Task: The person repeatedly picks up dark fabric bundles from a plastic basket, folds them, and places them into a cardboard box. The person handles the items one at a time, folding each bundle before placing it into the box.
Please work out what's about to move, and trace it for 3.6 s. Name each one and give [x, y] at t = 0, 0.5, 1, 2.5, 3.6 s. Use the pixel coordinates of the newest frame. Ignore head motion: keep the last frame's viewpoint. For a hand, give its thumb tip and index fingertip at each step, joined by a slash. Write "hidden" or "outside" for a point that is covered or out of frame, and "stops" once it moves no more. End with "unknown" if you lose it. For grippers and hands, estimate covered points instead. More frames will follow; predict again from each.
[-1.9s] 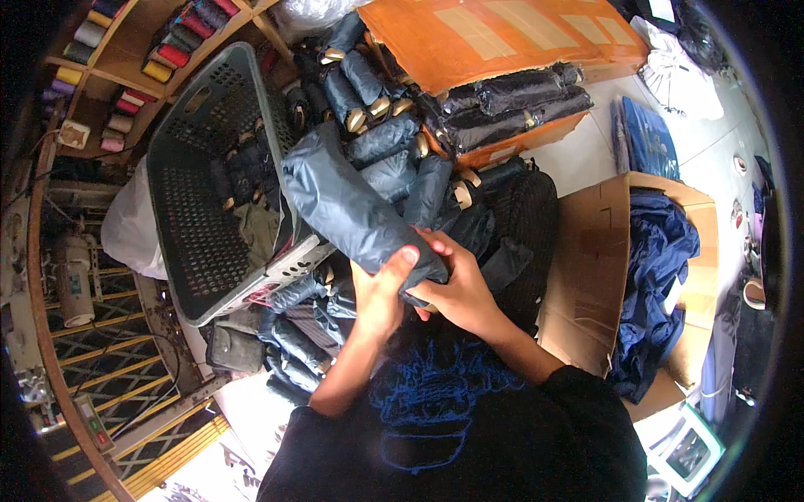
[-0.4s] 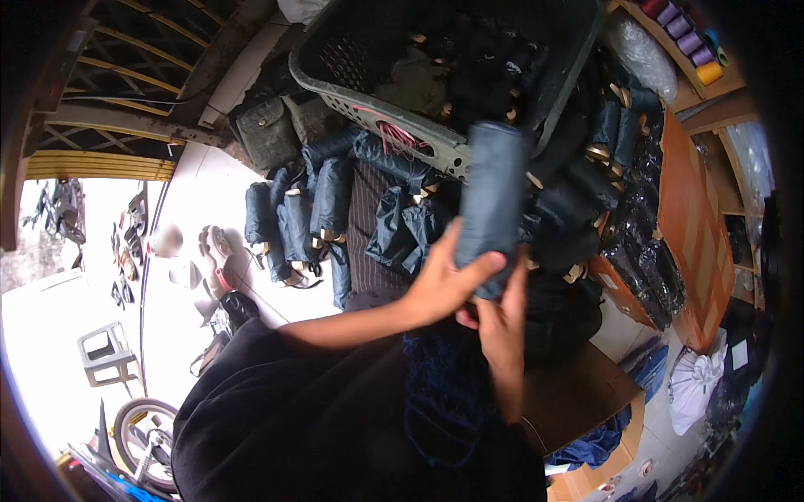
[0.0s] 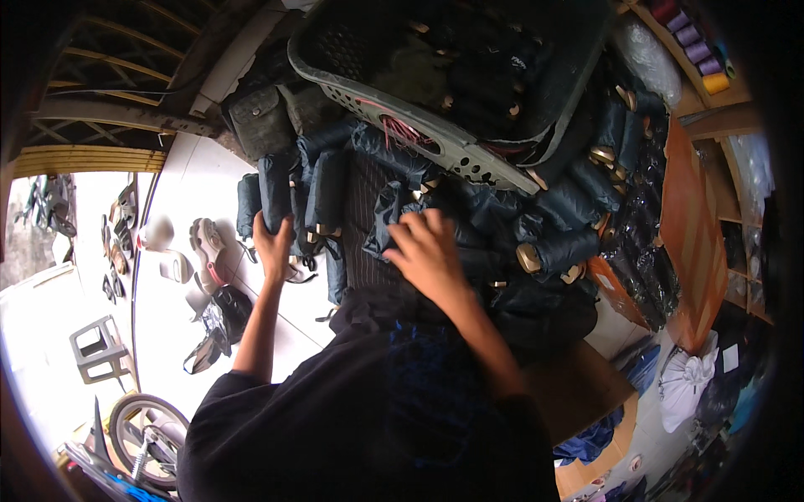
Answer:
folded dark umbrella with wooden handle: hidden hidden hidden [657, 77] [508, 329]
blue-grey fabric umbrella sleeve: [421, 220] [469, 241] [474, 238] hidden [557, 216]
left hand: [289, 218]/[278, 215] [275, 217]/[256, 211] [396, 243]/[413, 218] [555, 129]/outside [507, 241]/[519, 233]
right hand: [394, 256]/[394, 230] [478, 224]/[485, 219] [537, 238]/[544, 228] [655, 268]/[611, 196] [501, 348]/[514, 304]

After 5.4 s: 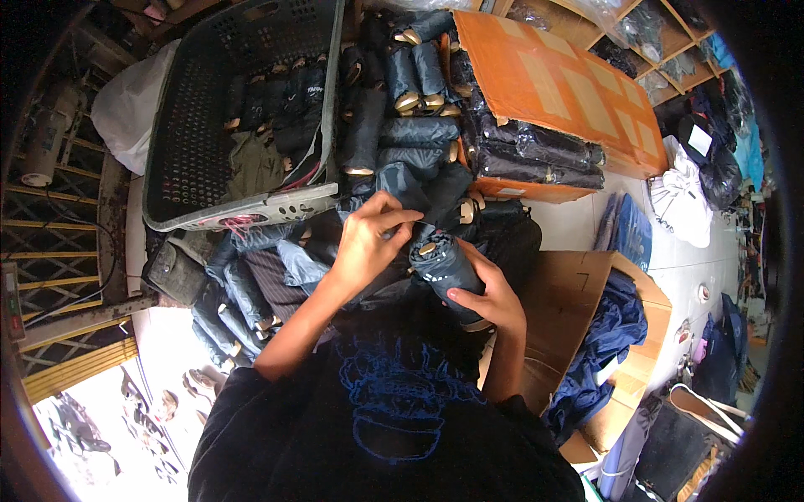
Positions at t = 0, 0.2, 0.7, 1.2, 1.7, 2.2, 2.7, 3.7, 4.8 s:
folded dark umbrella with wooden handle: [451, 281] [442, 286] [440, 271] [447, 266] [448, 282] [431, 278] [418, 277] [423, 264] [398, 217]
blue-grey fabric umbrella sleeve: [404, 191] [405, 194] [397, 203] [397, 201] [391, 188] [410, 182] [418, 191] [395, 194] [380, 189]
left hand: [408, 227]/[418, 213] [413, 231]/[422, 220] [413, 241]/[420, 232] [409, 249]/[429, 235] [404, 261]/[420, 246] [386, 237]/[391, 229] [369, 208]/[383, 201] [392, 254]/[390, 247] [408, 216]/[421, 191]
right hand: [448, 297]/[442, 246] [441, 302]/[435, 248] [438, 297]/[445, 263] [442, 291]/[452, 246] [440, 271]/[445, 237] [431, 261]/[439, 233] [415, 275]/[425, 244] [422, 261]/[436, 237] [437, 257]/[428, 249]

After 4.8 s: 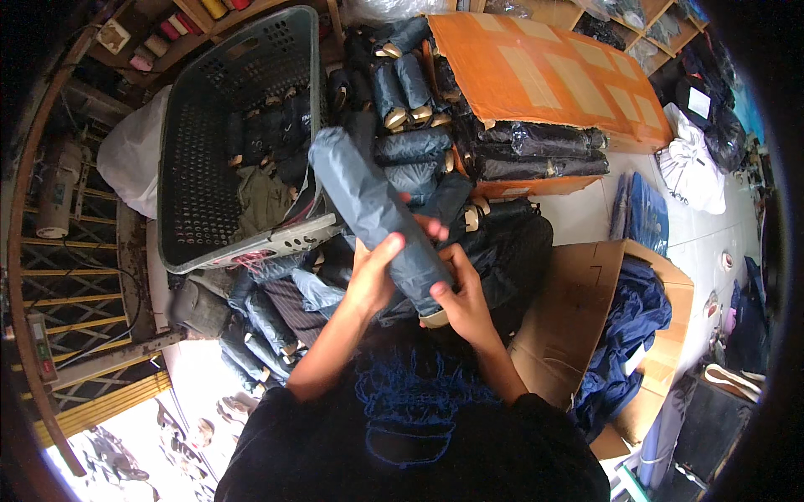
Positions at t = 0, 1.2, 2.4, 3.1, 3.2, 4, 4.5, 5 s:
folded dark umbrella with wooden handle: [396, 238] [268, 336] [270, 323] stops
blue-grey fabric umbrella sleeve: [374, 213] [267, 334] [269, 321] stops
folded dark umbrella with wooden handle: hidden hidden hidden [299, 134] [278, 91] [512, 273] [488, 251] [485, 268]
blue-grey fabric umbrella sleeve: [319, 292] [319, 292] [422, 214] [415, 204] [415, 204] [415, 204] [415, 204] [413, 195]
left hand: [400, 239]/[416, 209] [285, 355]/[263, 354] [293, 186]/[294, 175] [292, 129]/[294, 127] [180, 93]/[237, 76] [396, 243]/[402, 233] [420, 234]/[439, 230] [449, 217]/[457, 207]
right hand: [439, 272]/[432, 264] [345, 307]/[337, 293] [468, 206]/[470, 197] [475, 203]/[486, 184] [474, 195]/[472, 162] [563, 248]/[522, 216] [521, 248]/[462, 240] [484, 288]/[482, 243]

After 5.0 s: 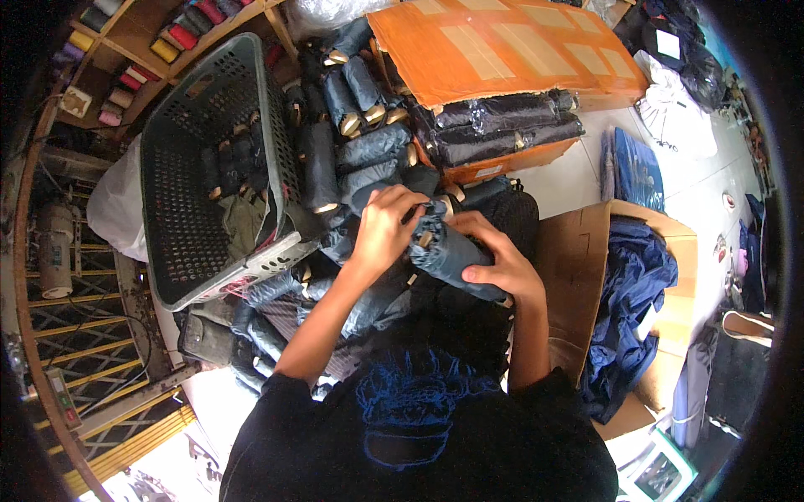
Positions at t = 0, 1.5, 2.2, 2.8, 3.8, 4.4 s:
folded dark umbrella with wooden handle: [457, 259] [424, 296] [454, 286] [444, 311] [400, 304] [422, 292]
blue-grey fabric umbrella sleeve: [373, 198] [350, 247] [375, 285] [349, 276] [355, 227] [381, 229]
left hand: [415, 213]/[421, 200] [366, 296]/[373, 284] [360, 268]/[343, 257] [328, 283]/[321, 279] [364, 273]/[346, 264] [379, 264]/[374, 257]
right hand: [459, 279]/[451, 233] [418, 300]/[414, 254] [478, 269]/[433, 265] [469, 300]/[410, 284] [405, 318]/[384, 273] [417, 302]/[411, 256]

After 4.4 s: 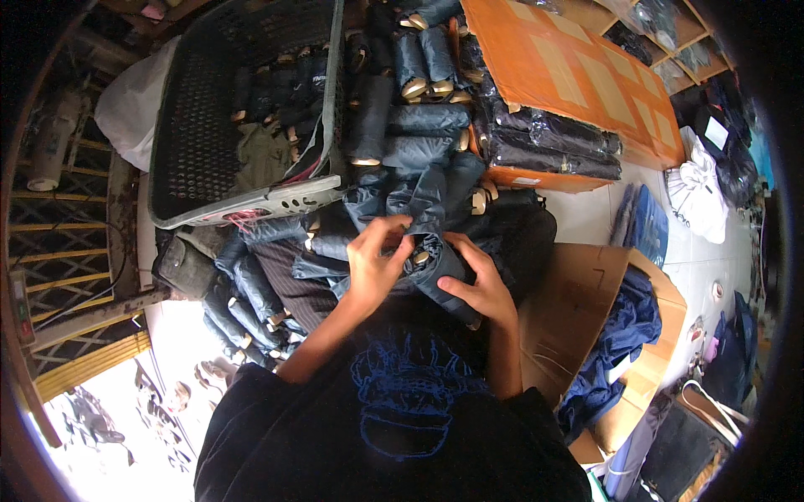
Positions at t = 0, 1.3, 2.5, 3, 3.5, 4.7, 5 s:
folded dark umbrella with wooden handle: [443, 276] [450, 273] [438, 262] [450, 263] [458, 258] [445, 271] [441, 273]
blue-grey fabric umbrella sleeve: [425, 201] [407, 204] [413, 175] [401, 199] [400, 197] [424, 178] [416, 175]
left hand: [408, 235]/[406, 227] [420, 256]/[414, 255] [409, 231]/[422, 215] [391, 241]/[416, 229] [390, 250]/[411, 241] [419, 256]/[429, 228] [416, 259]/[419, 230]
right hand: [437, 285]/[442, 238] [439, 271]/[454, 233] [413, 278]/[444, 208] [429, 261]/[453, 237] [438, 263]/[465, 239] [429, 271]/[447, 236] [435, 261]/[447, 231]

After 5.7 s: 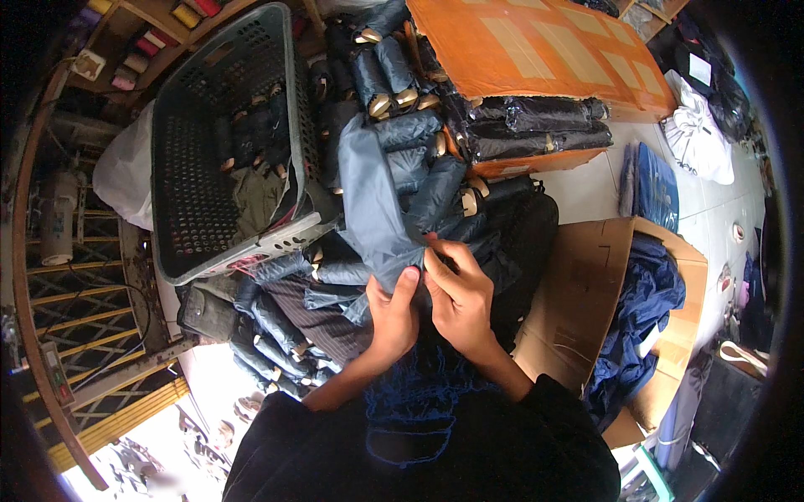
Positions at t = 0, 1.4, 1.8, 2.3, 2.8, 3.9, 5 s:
folded dark umbrella with wooden handle: [421, 279] [394, 267] [385, 269] [350, 277] [333, 281] [356, 262] [350, 271]
blue-grey fabric umbrella sleeve: [376, 203] [329, 202] [333, 202] [286, 225] [278, 234] [323, 196] [303, 229]
left hand: [404, 268]/[408, 244] [379, 253]/[391, 228] [380, 259]/[399, 228] [327, 261]/[351, 237] [315, 274]/[337, 237] [326, 285]/[283, 253] [337, 308]/[319, 287]
right hand: [425, 273]/[424, 247] [391, 300]/[390, 250] [391, 309]/[386, 248] [366, 314]/[351, 266] [359, 320]/[346, 263] [361, 270]/[356, 254] [352, 291]/[357, 273]

